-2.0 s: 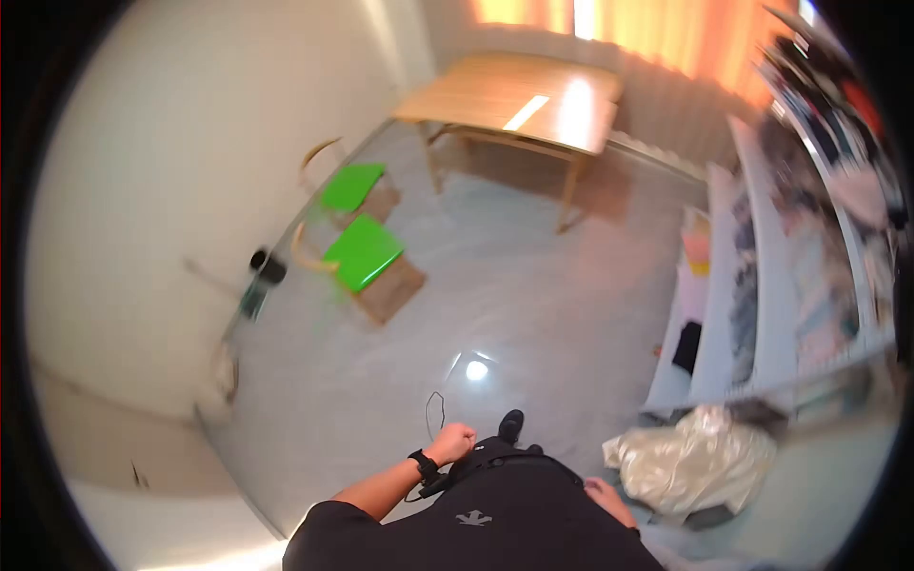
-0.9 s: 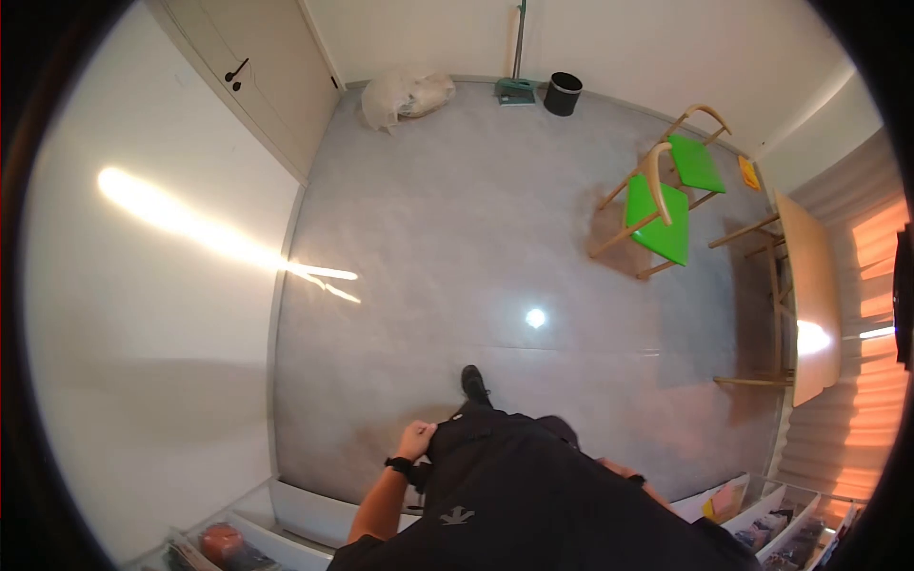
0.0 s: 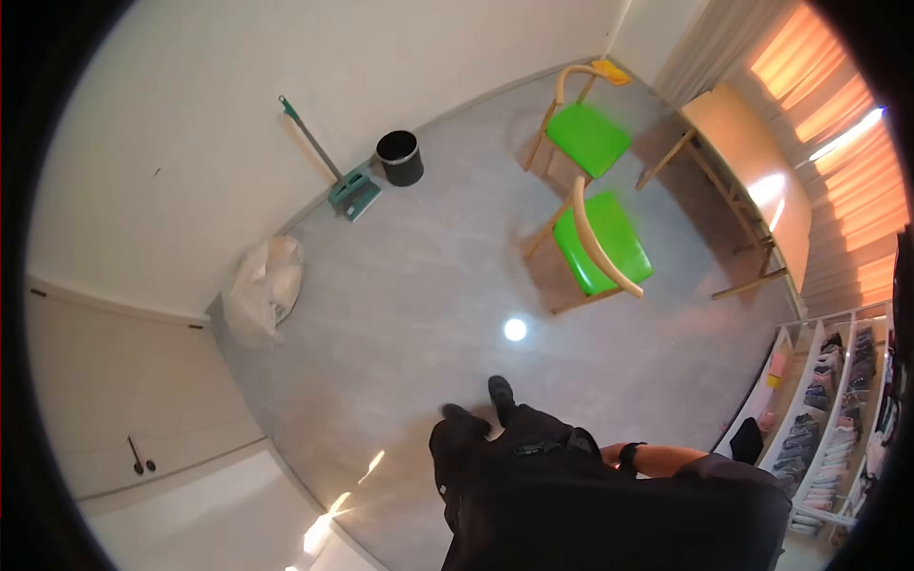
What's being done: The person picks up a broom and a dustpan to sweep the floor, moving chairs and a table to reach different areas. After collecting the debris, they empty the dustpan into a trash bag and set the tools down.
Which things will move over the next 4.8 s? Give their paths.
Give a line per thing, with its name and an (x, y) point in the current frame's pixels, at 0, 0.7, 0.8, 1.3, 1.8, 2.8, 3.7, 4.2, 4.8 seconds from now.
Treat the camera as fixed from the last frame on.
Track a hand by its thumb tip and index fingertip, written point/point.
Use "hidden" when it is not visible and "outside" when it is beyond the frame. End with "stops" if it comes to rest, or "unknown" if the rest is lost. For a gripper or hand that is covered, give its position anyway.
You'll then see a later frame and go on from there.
green broom with gray handle: (331, 167) (331, 167) (331, 167) (327, 164) (314, 177) (276, 317) (244, 306) (256, 300) (218, 363)
green long-handled dustpan: (354, 196) (354, 196) (354, 196) (354, 196) (294, 112) (264, 173) (315, 259) (284, 384) (239, 513)
left hand: (465, 510)/(462, 506) (259, 358)/(261, 360) (256, 342)/(255, 344) (236, 231)/(238, 229) (272, 129)/(282, 120) (256, 120)/(263, 115) (327, 184)/(338, 176) (304, 350)/(321, 355) (263, 545)/(272, 551)
right hand: (587, 474)/(585, 476) (383, 211)/(391, 208) (347, 175)/(351, 167) (280, 112)/(291, 110) (256, 109)/(259, 111) (180, 267)/(182, 274) (200, 301)/(203, 298) (213, 299)/(217, 296) (182, 392)/(183, 391)

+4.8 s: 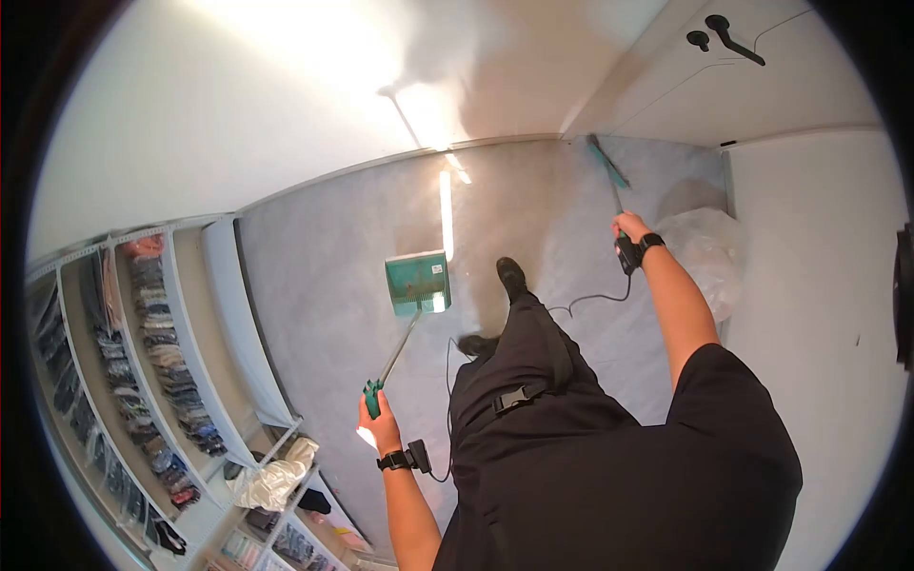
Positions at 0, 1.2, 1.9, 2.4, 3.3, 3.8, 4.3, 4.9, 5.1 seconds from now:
green broom with gray handle: (614, 187) (322, 204) (422, 181) (332, 198) (230, 254) (243, 237) (263, 216) (226, 240) (223, 246)
green long-handled dustpan: (418, 284) (251, 225) (245, 226) (227, 224) (198, 233) (197, 236) (190, 246) (185, 250) (183, 252)
left hand: (380, 392)/(370, 390) (241, 264)/(238, 258) (212, 262)/(210, 261) (203, 253)/(201, 250) (202, 243)/(200, 238) (198, 259)/(197, 255) (184, 273)/(182, 272) stops
right hand: (615, 221)/(615, 223) (316, 244)/(320, 236) (413, 211)/(415, 210) (320, 233)/(325, 228) (232, 291)/(242, 274) (240, 279)/(253, 268) (256, 245)/(258, 243) (219, 282)/(231, 270) (218, 291)/(229, 279)

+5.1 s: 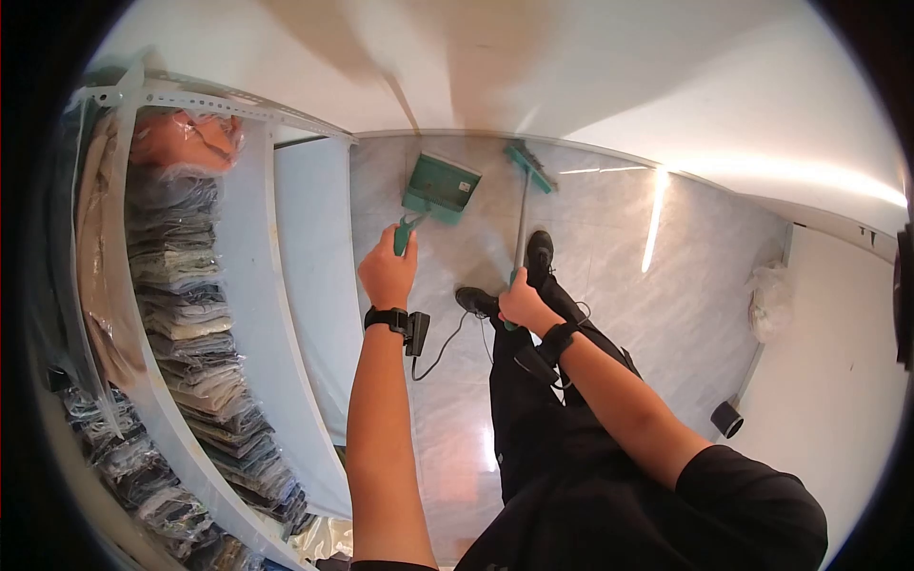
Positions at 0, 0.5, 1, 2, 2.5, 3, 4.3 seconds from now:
green broom with gray handle: (523, 211) (470, 232) (477, 220) (388, 176) (447, 199) (450, 287) (504, 460)
green long-handled dustpan: (440, 188) (419, 206) (387, 253) (367, 258) (369, 283) (395, 322) (607, 511)
left hand: (411, 234)/(399, 228) (405, 238)/(392, 232) (414, 323)/(401, 317) (411, 341)/(398, 341) (410, 342)/(399, 344) (427, 352)/(414, 354) (635, 490)/(638, 489)
right hand: (500, 297)/(523, 277) (531, 299)/(528, 268) (578, 271)/(568, 238) (495, 174)/(475, 158) (561, 208)/(548, 186) (559, 248)/(541, 240) (501, 442)/(500, 437)

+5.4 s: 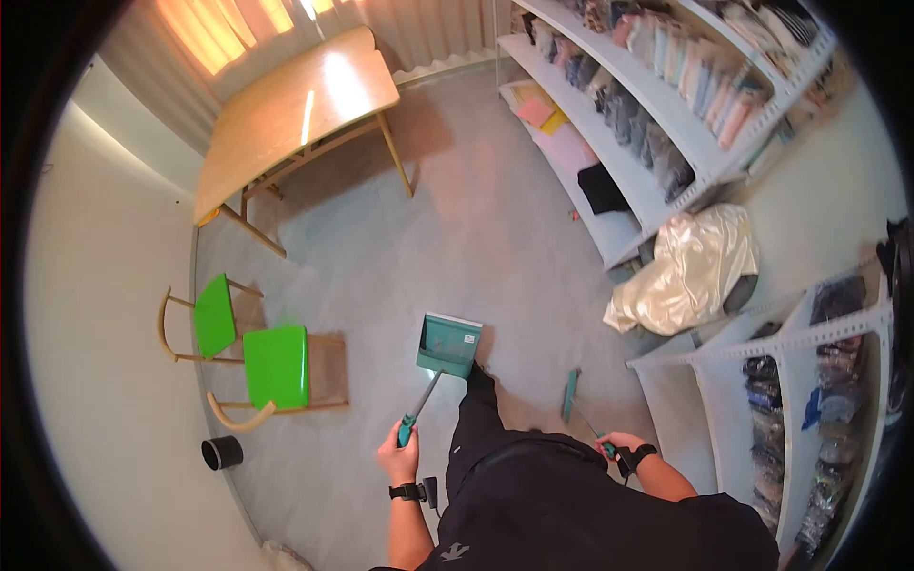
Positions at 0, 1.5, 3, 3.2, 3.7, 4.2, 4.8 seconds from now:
green broom with gray handle: (581, 411) (528, 140) (467, 13) (480, 15) (496, 27) (488, 19) (486, 15)
green long-handled dustpan: (448, 345) (474, 59) (433, 10) (437, 10) (455, 13) stops
left hand: (414, 428)/(402, 422) (447, 66)/(440, 68) (422, 13)/(419, 14) (428, 14)/(426, 14) (445, 16)/(445, 15) stops
right hand: (598, 442)/(602, 445) (560, 156)/(563, 160) (472, 16)/(474, 17) (477, 20)/(479, 20) (487, 32)/(487, 31) (474, 18)/(473, 18) (471, 14)/(471, 14)

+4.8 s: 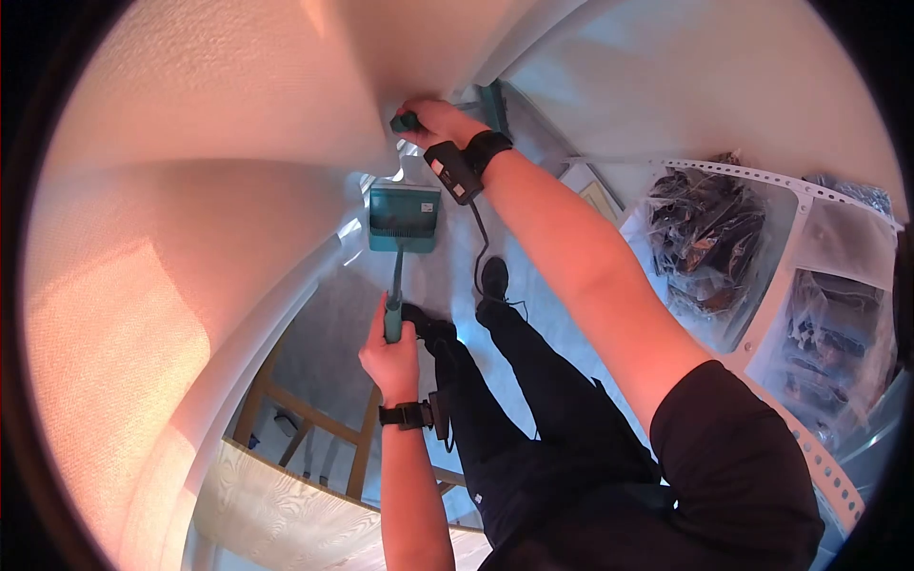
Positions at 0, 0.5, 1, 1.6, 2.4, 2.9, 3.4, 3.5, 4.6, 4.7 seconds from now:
green broom with gray handle: (471, 108) (487, 133) (464, 202) (461, 268) (431, 293) (406, 294) (352, 378) (352, 386) (326, 411) (316, 411)
green long-handled dustpan: (403, 218) (396, 228) (373, 250) (361, 277) (338, 305) (316, 382) (303, 428) (302, 430) (305, 438) (302, 438)
left hand: (401, 324)/(383, 295) (398, 325)/(379, 295) (399, 325)/(377, 296) (404, 339)/(382, 312) (402, 354)/(380, 326) (387, 463)/(360, 453) (378, 464)/(359, 458) (378, 462)/(359, 455) (381, 467)/(363, 462) (383, 468)/(365, 465)
right hand: (399, 109)/(399, 112) (471, 222)/(476, 217) (525, 295)/(521, 250) (592, 328)/(565, 286) (542, 333)/(512, 300) (511, 364)/(500, 316) (440, 423)/(424, 384) (438, 424)/(421, 387) (379, 434)/(366, 398) (377, 434)/(364, 402)

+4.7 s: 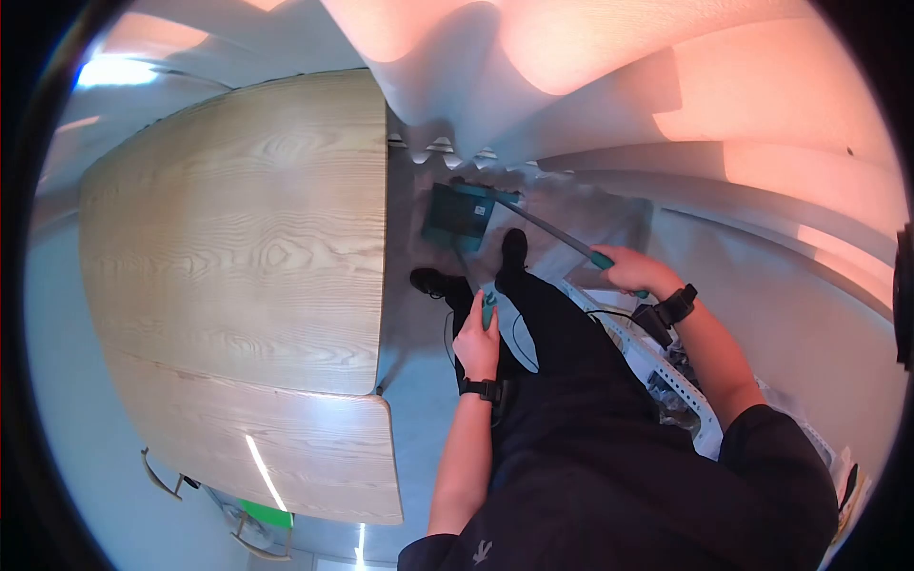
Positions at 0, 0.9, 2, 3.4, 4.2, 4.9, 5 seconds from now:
green broom with gray handle: (534, 220) (493, 222) hidden (341, 527) (308, 535) (262, 539) (260, 543)
green long-handled dustpan: (457, 217) (451, 397) (428, 549) outside outside (221, 552) (213, 549)
left hand: (494, 311)/(482, 293) (496, 448)/(477, 445) (479, 548)/(478, 547) outside outside outside/(238, 569) (233, 569)/(229, 566)
right hand: (607, 275)/(590, 254) (552, 238)/(536, 225) (405, 458)/(411, 445) (354, 536)/(354, 530) (329, 551)/(330, 547) (278, 555)/(281, 554) (271, 554)/(274, 556)

